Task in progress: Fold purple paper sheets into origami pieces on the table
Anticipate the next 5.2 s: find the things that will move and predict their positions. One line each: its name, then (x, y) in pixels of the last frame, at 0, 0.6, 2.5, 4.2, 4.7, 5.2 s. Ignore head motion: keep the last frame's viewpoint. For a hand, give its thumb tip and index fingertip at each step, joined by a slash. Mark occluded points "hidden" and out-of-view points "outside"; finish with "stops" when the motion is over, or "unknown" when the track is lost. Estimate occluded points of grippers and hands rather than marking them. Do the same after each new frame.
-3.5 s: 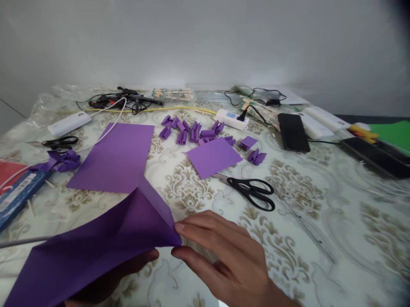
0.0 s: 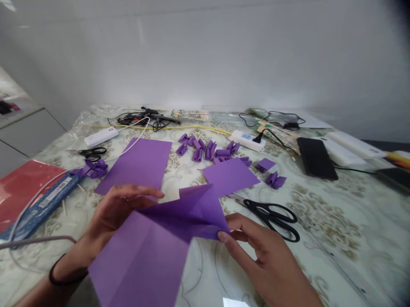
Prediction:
creased purple origami paper: (168, 235) (189, 229) (189, 236) (184, 291) (190, 231) (192, 213)
left hand: (132, 223)/(136, 190) (158, 230)/(159, 230) (177, 230)/(176, 219) (172, 292)/(202, 280) (162, 234)/(157, 254) unknown
right hand: (219, 227)/(218, 239) (221, 238)/(218, 246) (194, 239)/(194, 237) (210, 287)/(184, 267) (209, 245)/(214, 266) (218, 227)/(229, 256)

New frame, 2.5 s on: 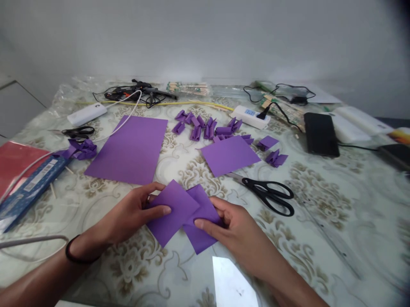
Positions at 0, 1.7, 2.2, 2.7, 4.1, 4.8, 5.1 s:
creased purple origami paper: (184, 215) (179, 271) (186, 211) (188, 192) (187, 211) (188, 227) (201, 221)
left hand: (172, 210)/(171, 199) (166, 275)/(198, 259) (155, 216)/(151, 234) unknown
right hand: (190, 218)/(190, 215) (207, 266)/(180, 248) (206, 224)/(210, 244) (216, 205)/(227, 233) (225, 201)/(217, 190) (220, 209)/(227, 210) (231, 232)/(249, 160)

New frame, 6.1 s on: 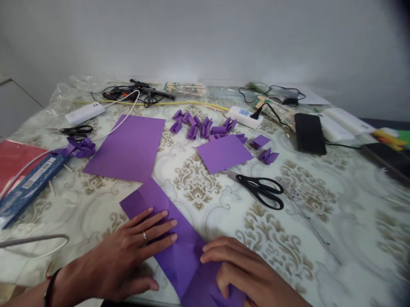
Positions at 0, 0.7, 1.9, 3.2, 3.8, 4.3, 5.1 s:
creased purple origami paper: (181, 249) (187, 242) (183, 217) (184, 220) (180, 220) (174, 222) (168, 236)
left hand: (155, 275)/(179, 240) (169, 240)/(179, 213) (169, 222)/(180, 206) (179, 263)/(190, 252) (165, 264)/(177, 269) (151, 267)/(171, 266) (132, 274)/(137, 238)

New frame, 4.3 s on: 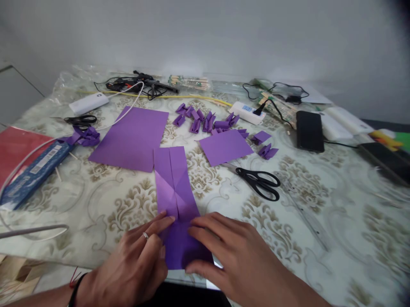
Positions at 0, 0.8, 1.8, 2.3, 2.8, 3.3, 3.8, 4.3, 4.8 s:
creased purple origami paper: (177, 207) (170, 220) (169, 215) (169, 218) (179, 186) (178, 206) (181, 206) (171, 208) (180, 209)
left hand: (156, 245)/(173, 244) (137, 251)/(142, 220) (133, 214)/(147, 197) (139, 226)/(154, 205) unknown
right hand: (184, 266)/(187, 240) (173, 206)/(172, 212) (166, 203)/(164, 206) (182, 212)/(171, 206) (205, 195)/(192, 197) (188, 189)/(188, 180) (188, 199)/(182, 185) (187, 197)/(185, 192) (204, 202)/(195, 196)

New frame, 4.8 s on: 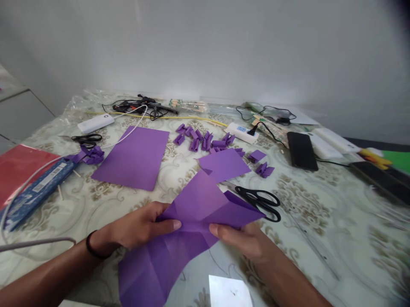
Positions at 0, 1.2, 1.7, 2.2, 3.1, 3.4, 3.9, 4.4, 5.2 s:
creased purple origami paper: (183, 232) (176, 223) (180, 214) (181, 222) (184, 216) (183, 217) (180, 212) (179, 211) (174, 210)
left hand: (186, 226)/(183, 239) (175, 217)/(169, 220) (175, 202)/(181, 192) (183, 214)/(178, 230) (179, 226)/(183, 214) (179, 229)/(187, 208) (178, 222)/(183, 209) (177, 220)/(181, 207) (177, 210)/(179, 200)
right hand: (206, 225)/(197, 218) (212, 214)/(218, 214) (228, 217)/(217, 234) (210, 199)/(217, 198) (229, 199)/(220, 190) (227, 193)/(225, 183) (219, 188)/(218, 167) (217, 190)/(217, 180) (206, 200)/(204, 179)

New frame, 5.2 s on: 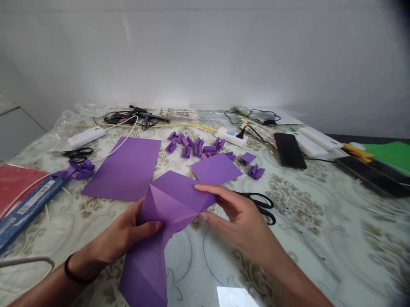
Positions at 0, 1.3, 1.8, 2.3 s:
creased purple origami paper: (163, 223) (189, 221) (176, 230) (169, 246)
left hand: (167, 223)/(170, 211) (152, 209)/(162, 213) (175, 228)/(164, 247) (173, 224)/(170, 232)
right hand: (196, 210)/(193, 189) (194, 204)/(196, 204) (178, 217)/(182, 214) (177, 224)/(169, 222)

